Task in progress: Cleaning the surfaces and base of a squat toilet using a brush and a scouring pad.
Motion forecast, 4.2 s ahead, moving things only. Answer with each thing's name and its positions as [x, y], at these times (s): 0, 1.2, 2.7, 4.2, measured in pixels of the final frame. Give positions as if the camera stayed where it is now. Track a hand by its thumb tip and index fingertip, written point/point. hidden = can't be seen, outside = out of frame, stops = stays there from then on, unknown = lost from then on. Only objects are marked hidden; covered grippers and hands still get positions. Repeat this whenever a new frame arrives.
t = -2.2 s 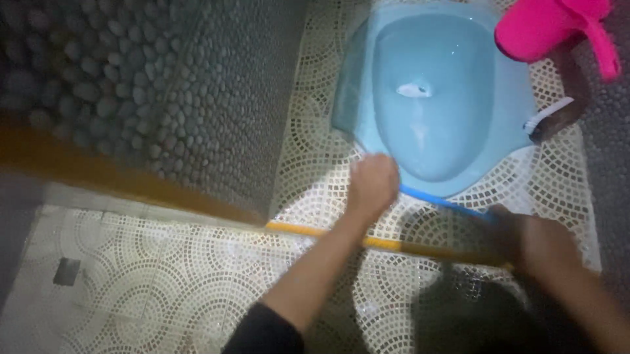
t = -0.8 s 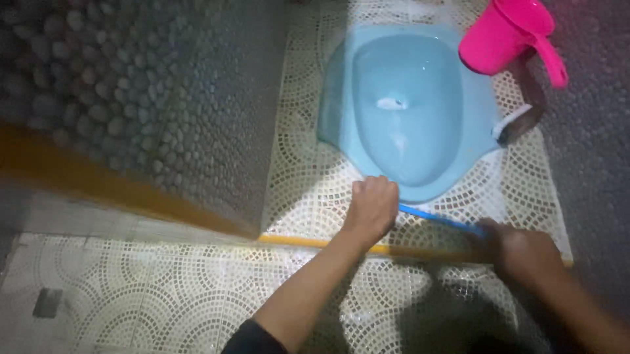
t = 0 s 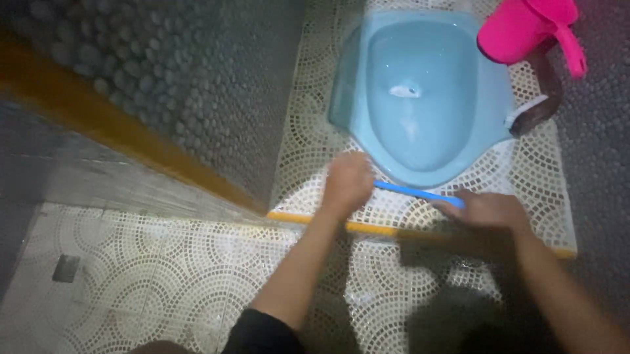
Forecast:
blue long-handled toilet brush: [425, 196] [455, 214] [390, 204] [534, 177]
brown hand scrub brush: [533, 115] [533, 115] [533, 115] [517, 106]
left hand: [364, 170]/[363, 172] [386, 162]/[371, 148] [381, 210]/[365, 217] [505, 118]/[496, 114]
right hand: [437, 207]/[463, 202] [437, 210]/[438, 201] [437, 177]/[452, 170] [521, 180]/[550, 146]

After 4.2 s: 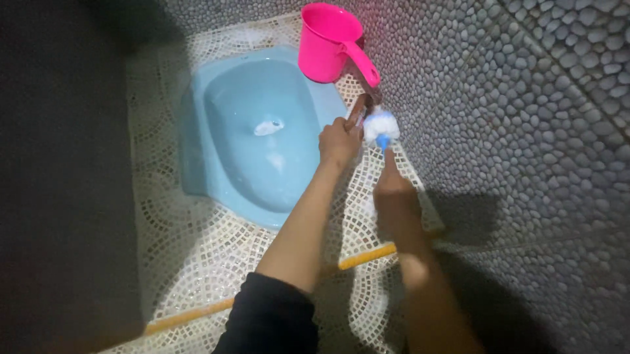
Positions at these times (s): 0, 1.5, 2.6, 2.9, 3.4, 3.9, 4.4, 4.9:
blue long-handled toilet brush: [391, 177] [392, 176] [384, 170] [377, 197] [413, 205] [422, 243] [405, 227] [360, 187]
brown hand scrub brush: [358, 115] [300, 183] [298, 181] [299, 184] [299, 188] [294, 193] [284, 195] [274, 199]
left hand: [354, 128]/[348, 124] [305, 193]/[292, 194] [305, 188]/[290, 189] [305, 189]/[292, 191] [303, 189]/[289, 192] [301, 192]/[287, 193] [287, 193]/[270, 193] [258, 209]/[264, 212]
right hand: [384, 182]/[390, 147] [386, 171]/[389, 138] [376, 173]/[387, 137] [386, 170]/[391, 134] [400, 187]/[404, 159] [376, 252]/[398, 222] [399, 222]/[405, 203] [354, 196]/[369, 174]

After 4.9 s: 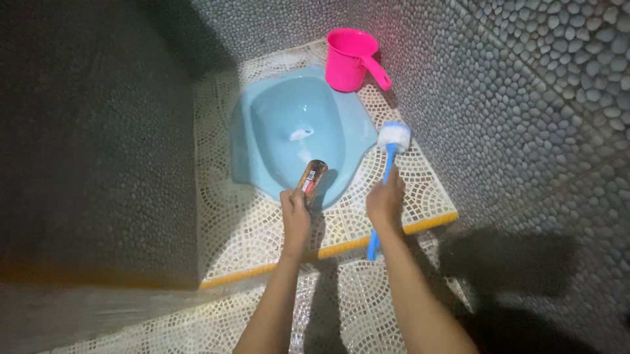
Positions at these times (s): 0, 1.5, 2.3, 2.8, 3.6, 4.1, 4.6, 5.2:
blue long-handled toilet brush: [386, 179] [343, 170] [340, 166] [341, 167] stops
brown hand scrub brush: [310, 183] [402, 171] [392, 131] [400, 141] [412, 136] [418, 149] [407, 186] [388, 183]
left hand: [297, 193]/[302, 197] [329, 208]/[322, 202] [329, 205]/[321, 204] [328, 206]/[319, 203] [330, 205]/[321, 204] [330, 204]/[321, 206] [334, 206]/[326, 203] [330, 202]/[321, 203]
right hand: [380, 186]/[395, 167] [394, 166]/[401, 158] [382, 136]/[392, 126] [395, 146]/[399, 132] [400, 132]/[402, 130] [411, 146]/[415, 136] [384, 193]/[383, 186] [383, 180]/[392, 171]

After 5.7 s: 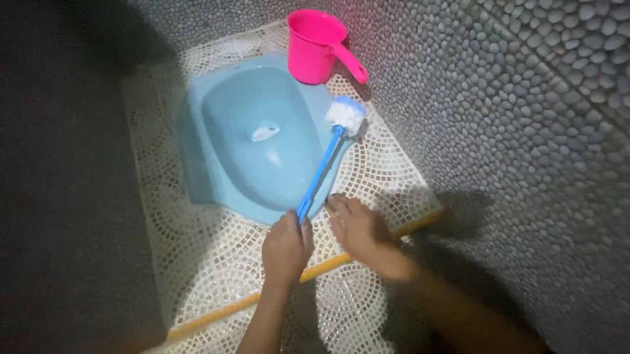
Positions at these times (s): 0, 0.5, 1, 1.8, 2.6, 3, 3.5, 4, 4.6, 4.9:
blue long-handled toilet brush: [319, 176] [321, 177] [326, 180] [326, 178] [326, 185] [328, 183] [317, 185] [285, 198] [288, 203] [291, 205]
brown hand scrub brush: [344, 211] [360, 177] [371, 183] [354, 206] [420, 212] [369, 215] [322, 251] [326, 249] [359, 204] [347, 213]
left hand: [305, 219]/[296, 217] [307, 220]/[298, 218] [311, 220]/[302, 222] [310, 220]/[301, 214] [310, 224]/[299, 222] [313, 225]/[303, 225] [304, 228]/[295, 228] [275, 240]/[266, 245] [277, 244]/[267, 250] [278, 245]/[268, 253]
right hand: [359, 173]/[365, 172] [346, 171]/[352, 174] [364, 182]/[371, 174] [358, 206]/[358, 196] [402, 212]/[415, 189] [364, 205]/[368, 207] [309, 259]/[313, 239] [325, 245]/[329, 236] [350, 205]/[350, 196] [333, 212]/[339, 200]

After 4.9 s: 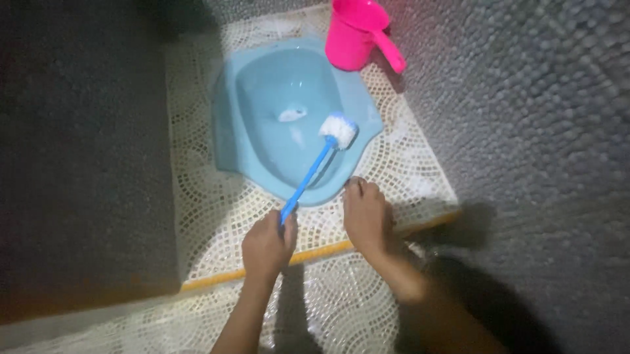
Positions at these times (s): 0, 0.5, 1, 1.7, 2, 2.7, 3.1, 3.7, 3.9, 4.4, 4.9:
blue long-handled toilet brush: [306, 181] [306, 177] [307, 175] [312, 170] [312, 168] [312, 169] [313, 170] [316, 169] [314, 166] stops
brown hand scrub brush: [359, 197] [353, 184] [360, 171] [390, 125] [355, 164] [388, 112] [386, 120] [379, 134] [347, 171] [347, 169] [346, 175]
left hand: [290, 217]/[279, 224] [290, 213]/[280, 220] [294, 212]/[285, 214] [298, 209]/[291, 213] [298, 208]/[290, 214] [300, 208]/[289, 214] [300, 211]/[291, 216] [303, 210]/[294, 211] stops
right hand: [346, 194]/[353, 183] [342, 175]/[353, 172] [349, 160]/[371, 141] [374, 122]/[394, 106] [340, 168]/[364, 142] [373, 116]/[395, 98] [373, 117]/[393, 102] [365, 131]/[388, 115] [327, 177]/[352, 154] [326, 168]/[354, 148] [325, 178]/[351, 155]

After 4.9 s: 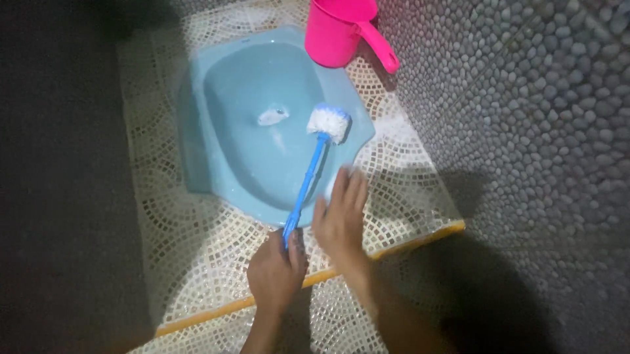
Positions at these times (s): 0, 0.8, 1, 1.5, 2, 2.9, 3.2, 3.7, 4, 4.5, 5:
blue long-handled toilet brush: [306, 183] [307, 180] [306, 180] [303, 174] [299, 177] [295, 174] [297, 182] [295, 183] [295, 182] [291, 180] [291, 179]
brown hand scrub brush: [344, 191] [361, 153] [352, 168] [369, 142] [371, 140] [361, 151] [357, 159] [355, 155] [353, 153] [345, 165] [349, 158]
right hand: [320, 194]/[348, 168] [336, 162]/[359, 128] [336, 181]/[341, 147] [362, 130]/[359, 122] [353, 147]/[367, 118] [349, 169]/[376, 142] [347, 166]/[353, 137] [350, 166]/[358, 152] [355, 152]/[356, 132] [338, 176]/[334, 151] [350, 137]/[356, 137]

